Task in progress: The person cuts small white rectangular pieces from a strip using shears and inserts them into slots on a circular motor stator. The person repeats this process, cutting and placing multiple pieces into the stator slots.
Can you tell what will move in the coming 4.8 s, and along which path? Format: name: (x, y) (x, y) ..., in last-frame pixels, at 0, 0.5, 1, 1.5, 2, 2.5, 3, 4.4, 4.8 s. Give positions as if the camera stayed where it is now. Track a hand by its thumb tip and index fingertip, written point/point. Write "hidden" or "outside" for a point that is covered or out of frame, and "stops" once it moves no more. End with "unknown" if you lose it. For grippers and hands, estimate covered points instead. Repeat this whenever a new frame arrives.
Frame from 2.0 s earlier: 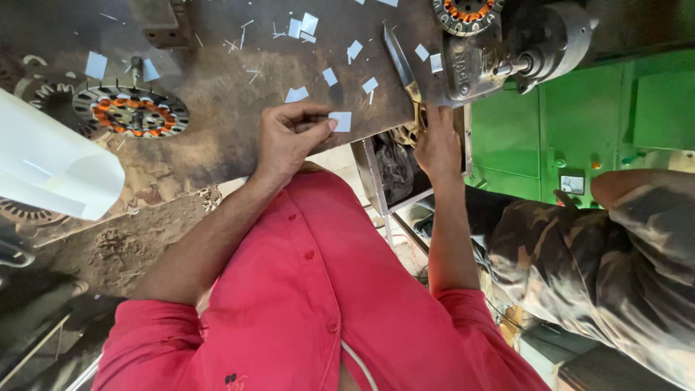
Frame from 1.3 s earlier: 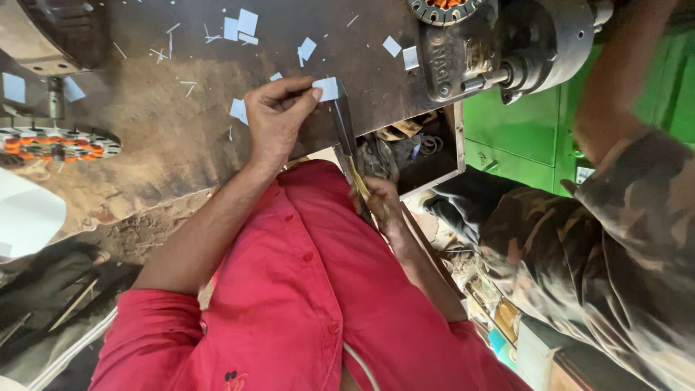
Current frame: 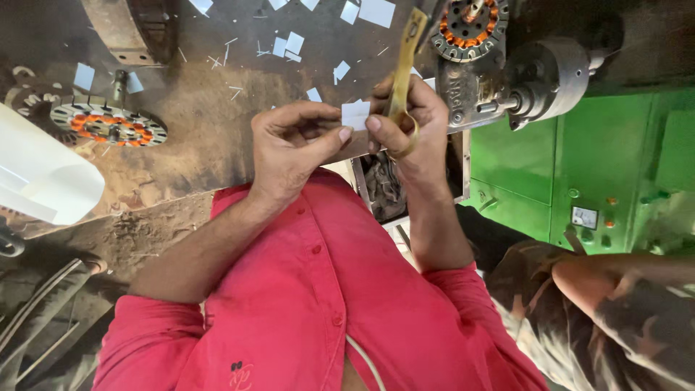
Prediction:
brass-handled shears: (416, 24) (409, 130) (383, 169) (379, 168) (375, 165) (423, 83) (438, 66) (354, 173) (350, 169)
creased white paper piece: (355, 115) (341, 112) (344, 106) (345, 110) (340, 110) (347, 142) (358, 122) (335, 99) (331, 99)
left hand: (343, 132)/(339, 111) (337, 136)/(329, 96) (337, 129)/(328, 95) (337, 133)/(330, 93) (332, 133)/(325, 98) (330, 151)/(345, 114) (344, 138)/(338, 116) (330, 106)/(327, 90) (325, 105)/(325, 94)
right hand: (371, 121)/(383, 95) (401, 194)/(380, 172) (400, 229)/(362, 200) (392, 227)/(362, 197) (373, 226)/(360, 198) (371, 163)/(379, 136) (366, 130)/(384, 111) (374, 220)/(352, 208) (350, 208)/(351, 208)

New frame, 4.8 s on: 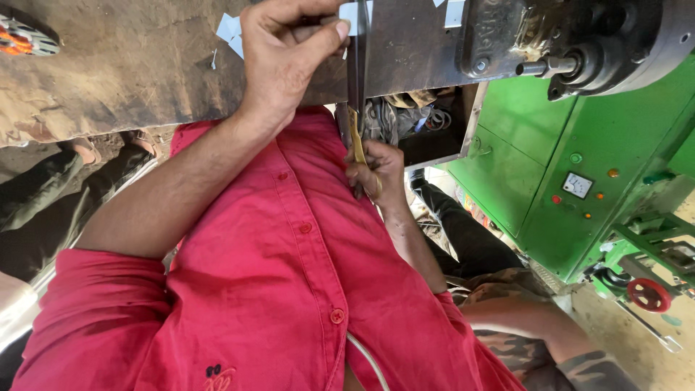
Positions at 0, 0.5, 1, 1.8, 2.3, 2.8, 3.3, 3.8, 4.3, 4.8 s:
brass-handled shears: (354, 111) (411, 58) (410, 19) stops
round stator with copper windings: (16, 36) (16, 36) (16, 36) outside outside outside outside outside outside outside
creased white paper piece: (352, 18) outside (220, 25) outside outside hidden hidden hidden (204, 5) outside
left hand: (341, 25)/(342, 8) (318, 1)/outside (194, 41)/(201, 24) outside (108, 7)/outside (112, 5)/outside (109, 1)/outside outside outside outside
right hand: (348, 162)/(349, 161) (384, 110)/(396, 104) (349, 60)/(347, 37) (330, 38)/(328, 0) (303, 96)/(287, 72) (140, 6)/outside outside outside (234, 68)/(234, 8) (272, 88)/(258, 75)

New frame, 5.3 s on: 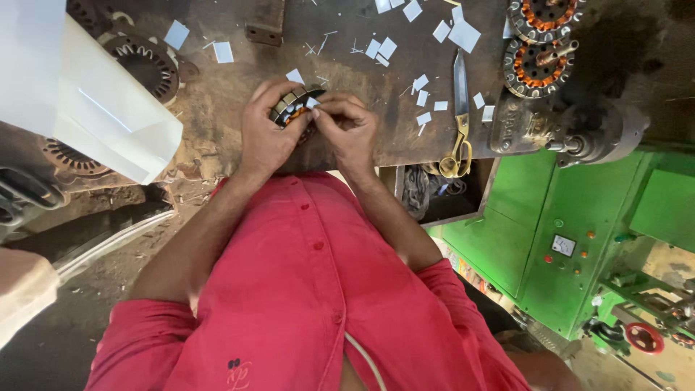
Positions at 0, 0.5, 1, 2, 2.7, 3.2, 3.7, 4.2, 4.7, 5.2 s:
round stator with copper windings: (296, 110) (305, 119) (304, 118) (307, 119) (309, 122) (296, 117) (315, 118) (313, 121) (302, 113) (316, 117)
small white paper piece: (354, 114) (354, 114) (354, 114) (353, 114) (339, 118) hidden hidden hidden hidden hidden
small white paper piece: (424, 118) (424, 118) (424, 118) (424, 118) (424, 118) (424, 118) (417, 125) (377, 145) (311, 109) hidden
left hand: (308, 112)/(298, 86) (307, 105)/(299, 96) (309, 104)/(299, 98) (313, 105)/(305, 96) (317, 120)/(308, 93) (309, 117)/(304, 91) (312, 104)/(304, 100) (324, 123)/(317, 92) (312, 116)/(306, 96) (314, 102)/(306, 97)
right hand: (317, 111)/(318, 108) (357, 126)/(356, 111) (380, 162)/(375, 152) (351, 118)/(354, 101) (345, 132)/(348, 122) (312, 110)/(314, 108) (394, 159)/(421, 131) (391, 144)/(389, 136) (316, 114)/(317, 112) (440, 126)/(454, 105)

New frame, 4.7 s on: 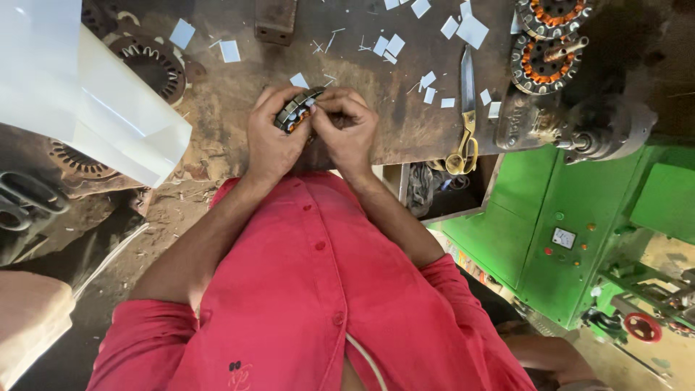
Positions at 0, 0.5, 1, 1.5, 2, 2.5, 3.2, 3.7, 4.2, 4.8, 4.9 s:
round stator with copper windings: (299, 110) (313, 113) (308, 113) (310, 114) (304, 111) (313, 116) (312, 117) (302, 111) (312, 113) (302, 117) (302, 118)
small white paper piece: (447, 103) (453, 104) (395, 157) (335, 103) (310, 95) hidden hidden hidden hidden hidden hidden
small white paper piece: (429, 96) (429, 96) (429, 96) (429, 96) (429, 96) (431, 96) (391, 136) (306, 101) (300, 88) (343, 120) (349, 125)
left hand: (309, 113)/(303, 92) (311, 98)/(303, 93) (310, 101)/(300, 91) (319, 107)/(309, 83) (317, 113)/(311, 90) (316, 101)/(308, 96) (319, 119)/(313, 94) (311, 115)/(303, 90) (312, 103)/(299, 94) (304, 114)/(282, 78) (307, 116)/(284, 78)
right hand: (313, 110)/(315, 108) (443, 121)/(459, 99) (400, 172)/(396, 159) (342, 115)/(344, 108) (325, 103)/(325, 100) (410, 126)/(429, 101) (394, 142)/(394, 134) (313, 105)/(315, 103) (432, 97)/(432, 92) (347, 78)/(320, 49) (366, 105)/(348, 67)

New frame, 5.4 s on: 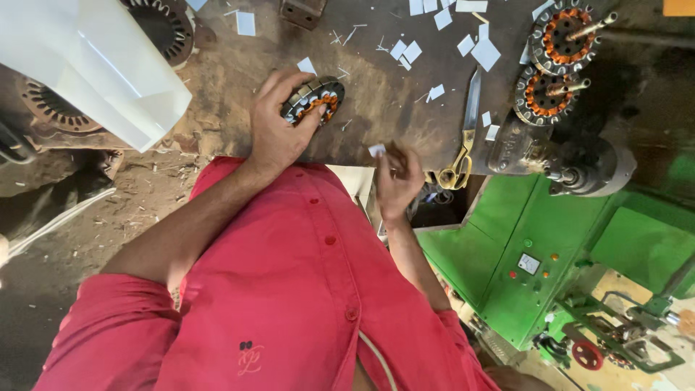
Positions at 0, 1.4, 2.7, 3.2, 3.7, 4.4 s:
round stator with copper windings: (314, 103) (313, 107) (316, 106) (315, 104) (314, 105) (297, 95)
small white paper piece: (437, 92) (391, 166) hidden hidden hidden hidden
small white paper piece: (486, 118) (486, 118) (486, 118) (495, 111) (441, 173) hidden
left hand: (317, 106)/(309, 77) (317, 93)/(310, 84) (318, 91)/(306, 84) (317, 83)/(306, 77) (321, 95)/(313, 70) (305, 97)/(301, 76)
right hand: (378, 153)/(384, 141) (394, 176)/(394, 167) (470, 142)/(486, 132) (476, 113)/(495, 103) (455, 178)/(460, 166) (311, 95)/(313, 93)

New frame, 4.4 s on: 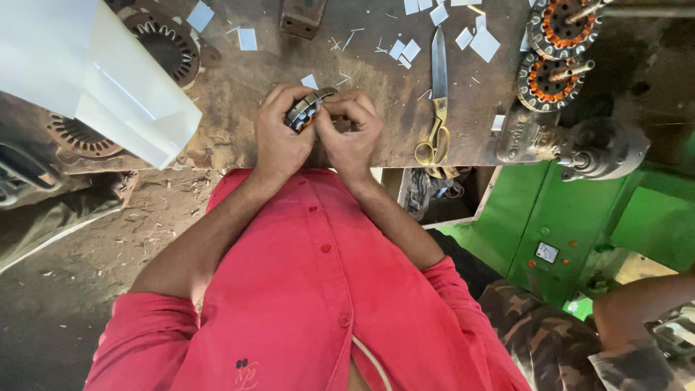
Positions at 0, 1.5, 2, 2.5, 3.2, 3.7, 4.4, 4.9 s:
round stator with copper windings: (308, 110) (317, 124) (311, 118) (313, 123) (307, 123) (297, 119) (314, 132) (322, 130)
small white paper piece: (396, 49) hidden (327, 114) hidden hidden hidden (356, 108) (354, 94)
left hand: (315, 111)/(311, 92) (323, 128)/(316, 101) (321, 126)/(310, 100) (324, 121)/(312, 110) (316, 126)/(303, 107) (307, 119)/(299, 105) (318, 131)/(306, 115) (323, 97)/(328, 83)
right hand: (322, 109)/(323, 107) (397, 178)/(394, 168) (330, 123)/(332, 117) (373, 121)/(369, 113) (325, 125)/(325, 118) (311, 116)/(318, 110) (359, 108)/(364, 108) (366, 99)/(370, 84)

